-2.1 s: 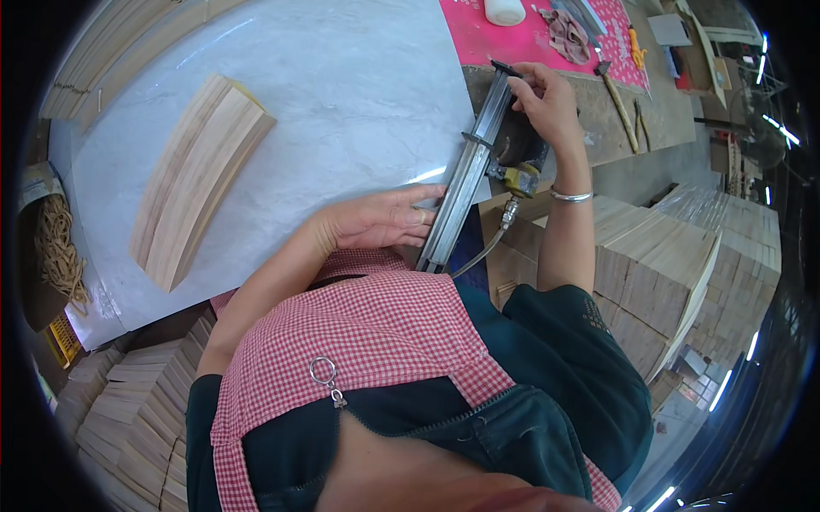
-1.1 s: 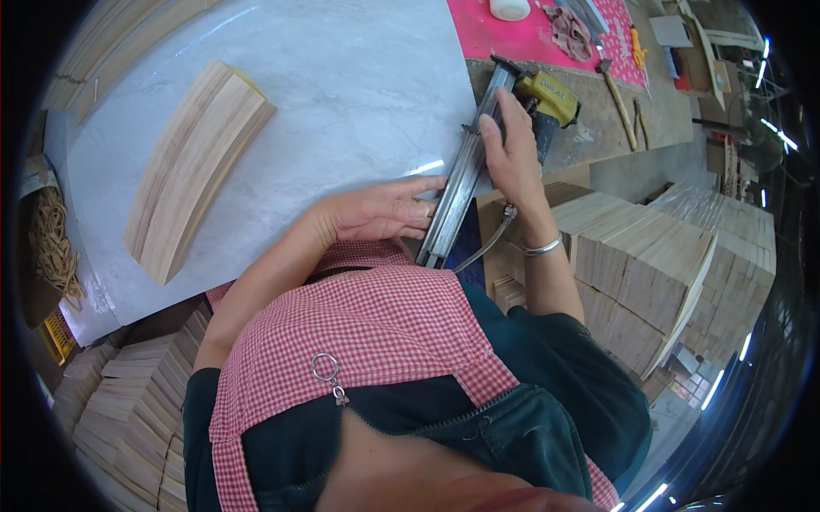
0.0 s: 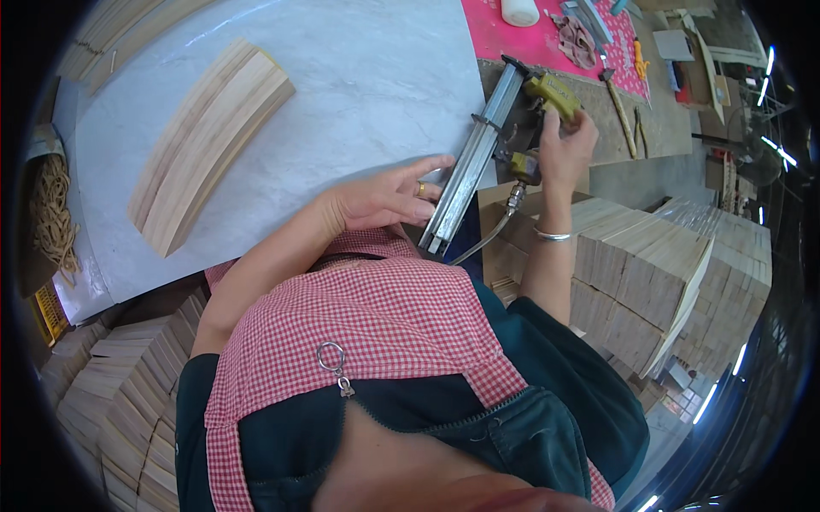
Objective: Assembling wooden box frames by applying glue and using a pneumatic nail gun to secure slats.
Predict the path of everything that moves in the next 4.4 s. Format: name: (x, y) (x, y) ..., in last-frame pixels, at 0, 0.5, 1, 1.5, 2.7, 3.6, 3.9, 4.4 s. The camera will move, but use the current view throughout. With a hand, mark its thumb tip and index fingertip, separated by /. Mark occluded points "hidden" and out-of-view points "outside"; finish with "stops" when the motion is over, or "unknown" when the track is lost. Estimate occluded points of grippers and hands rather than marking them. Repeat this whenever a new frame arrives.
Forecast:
yellow pneumatic nail gun: (511, 133) (501, 122) (504, 109) (475, 49) (300, 134) (293, 115) (299, 108) (325, 99)
long open wooden box: (206, 141) (206, 141) (206, 141) (206, 141) (251, 97) (260, 96) (263, 94) (239, 113)
left hand: (431, 214)/(454, 167) (420, 248)/(439, 201) (411, 207)/(411, 182) (250, 159)/(214, 124) (111, 111)/(117, 110) (129, 118)/(124, 115) (133, 110)/(122, 107) (138, 108)/(113, 89)
right hand: (542, 111)/(566, 107) (529, 109)/(533, 111) (513, 125)/(530, 117) (465, 93)/(486, 69) (306, 176)/(311, 141) (305, 161)/(310, 120) (307, 155)/(322, 119) (324, 149)/(342, 115)

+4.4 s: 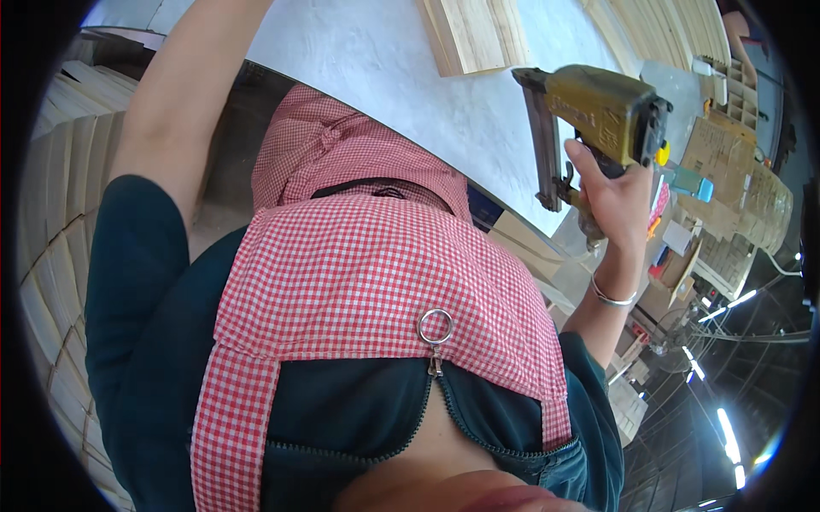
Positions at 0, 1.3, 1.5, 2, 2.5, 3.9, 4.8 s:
yellow pneumatic nail gun: (594, 125) (614, 125) (614, 123) (589, 115) (585, 114) (488, 90) (464, 21)
long open wooden box: (471, 28) (439, 26) (444, 26) (473, 32) (476, 35) (465, 17) (436, 20)
left hand: outside (495, 78)/(488, 24) (475, 80)/(465, 8) (410, 63)/outside (416, 73)/(408, 13) (404, 73)/outside (410, 67)/outside
right hand: (567, 143)/(581, 136) (593, 131)/(596, 150) (593, 129)/(596, 146) (572, 130)/(580, 135) (566, 126)/(572, 141) (492, 126)/(511, 115) (488, 65)/(512, 59)

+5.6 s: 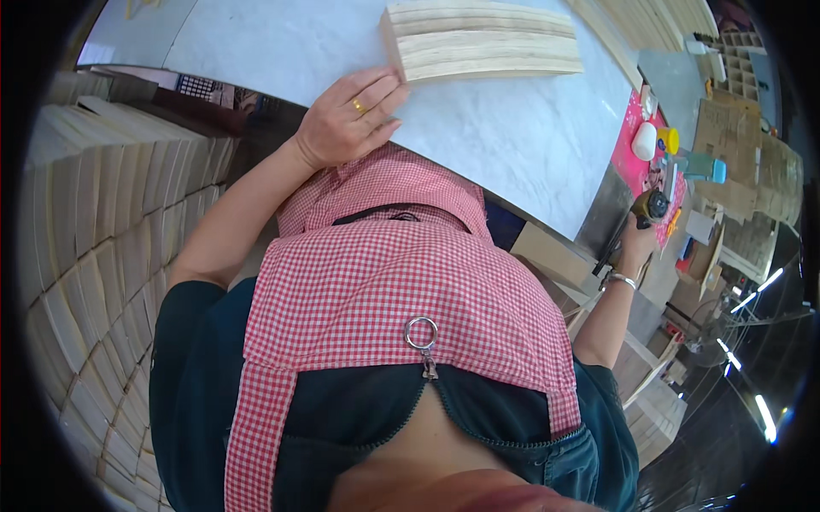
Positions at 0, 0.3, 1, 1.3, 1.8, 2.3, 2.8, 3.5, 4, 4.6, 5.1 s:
yellow pneumatic nail gun: (644, 212) (619, 196) (616, 215) (616, 215) (616, 215) (616, 215) (616, 215) (616, 215) (616, 215) (616, 215) hidden
long open wooden box: (480, 41) (480, 41) (460, 10) (433, 44) (431, 37) (422, 36) (413, 33) (367, 40) (387, 53) (383, 51) outside
left hand: (393, 117)/(408, 89) (392, 115)/(403, 93) (359, 5)/outside outside (500, 121)/(525, 64) (487, 113)/(522, 57) (498, 120)/(524, 63) (402, 129)/(390, 126) (358, 158)/(354, 148) (355, 159)/(357, 148) (357, 133)/(355, 122)
right hand: (628, 211)/(636, 222) (612, 203)/(624, 215) (566, 67)/(557, 53) (526, 66)/(515, 74) (515, 71)/(509, 77) (516, 89)/(511, 89) (528, 79)/(522, 80) (448, 87)/(444, 90) (439, 26)/(446, 23) outside outside

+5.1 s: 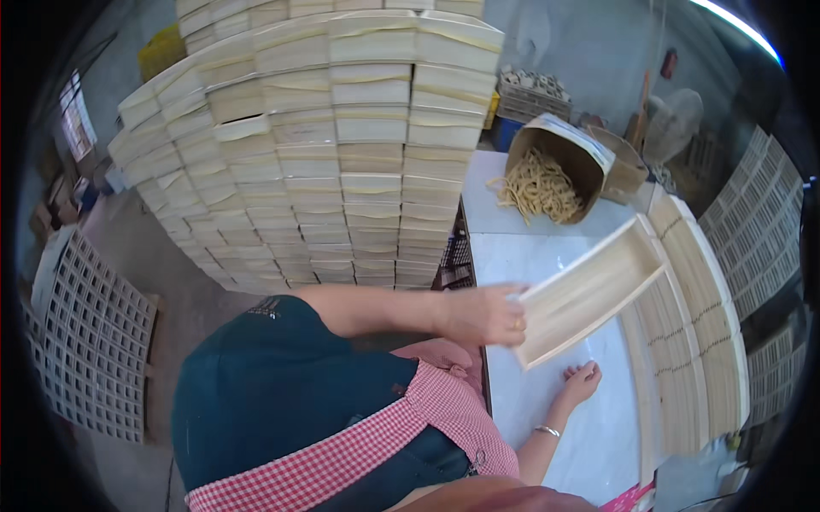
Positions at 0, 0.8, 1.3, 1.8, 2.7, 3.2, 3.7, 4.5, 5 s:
long open wooden box: (589, 292) hidden hidden hidden hidden hidden hidden (117, 250) (103, 231)
left hand: (507, 340)/(511, 336) (124, 116)/(127, 97) (63, 190)/(63, 169) (377, 114)/(427, 67) (92, 134)/(94, 123) (91, 149)/(94, 136) (71, 191)/(75, 176) (116, 288)/(117, 273) (87, 250)/(89, 236)
right hand: (594, 364)/(589, 362) (593, 356)/(593, 354) (596, 355)/(597, 352) (581, 368)/(592, 361) (597, 356)/(597, 352) (595, 359)/(596, 355) (582, 335)/(586, 330) (143, 152)/(132, 123) (130, 139)/(128, 114)

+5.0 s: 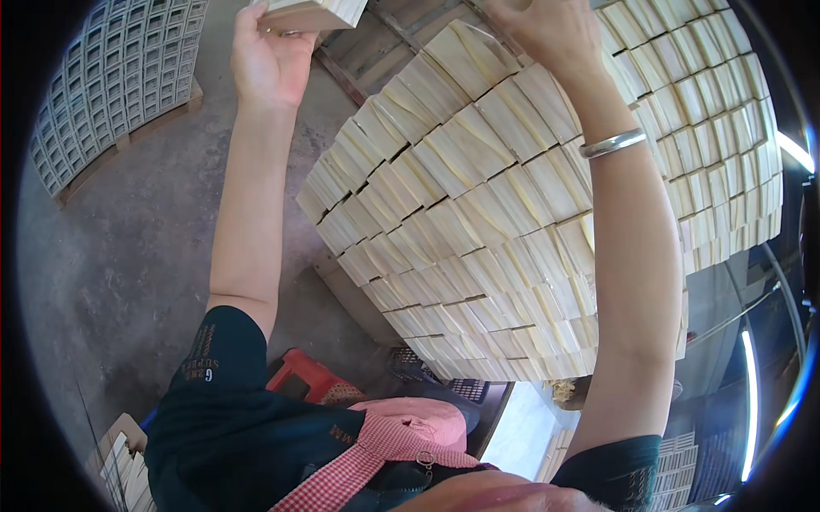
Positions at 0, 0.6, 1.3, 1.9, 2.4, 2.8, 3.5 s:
long open wooden box: (314, 10) (511, 30) (484, 43) hidden hidden hidden hidden
long wooden box with loose slats: hidden (774, 179) (737, 290) (671, 477) (572, 499) (549, 508) (545, 503)
left hand: outside outside outside (547, 120)/(551, 72) (544, 494)/(596, 476) outside/(574, 508) (542, 508)/outside
right hand: (504, 24)/(533, 6) (743, 241)/(785, 256) (699, 364)/(730, 372) (658, 481)/(664, 491) outside/(579, 509) outside outside

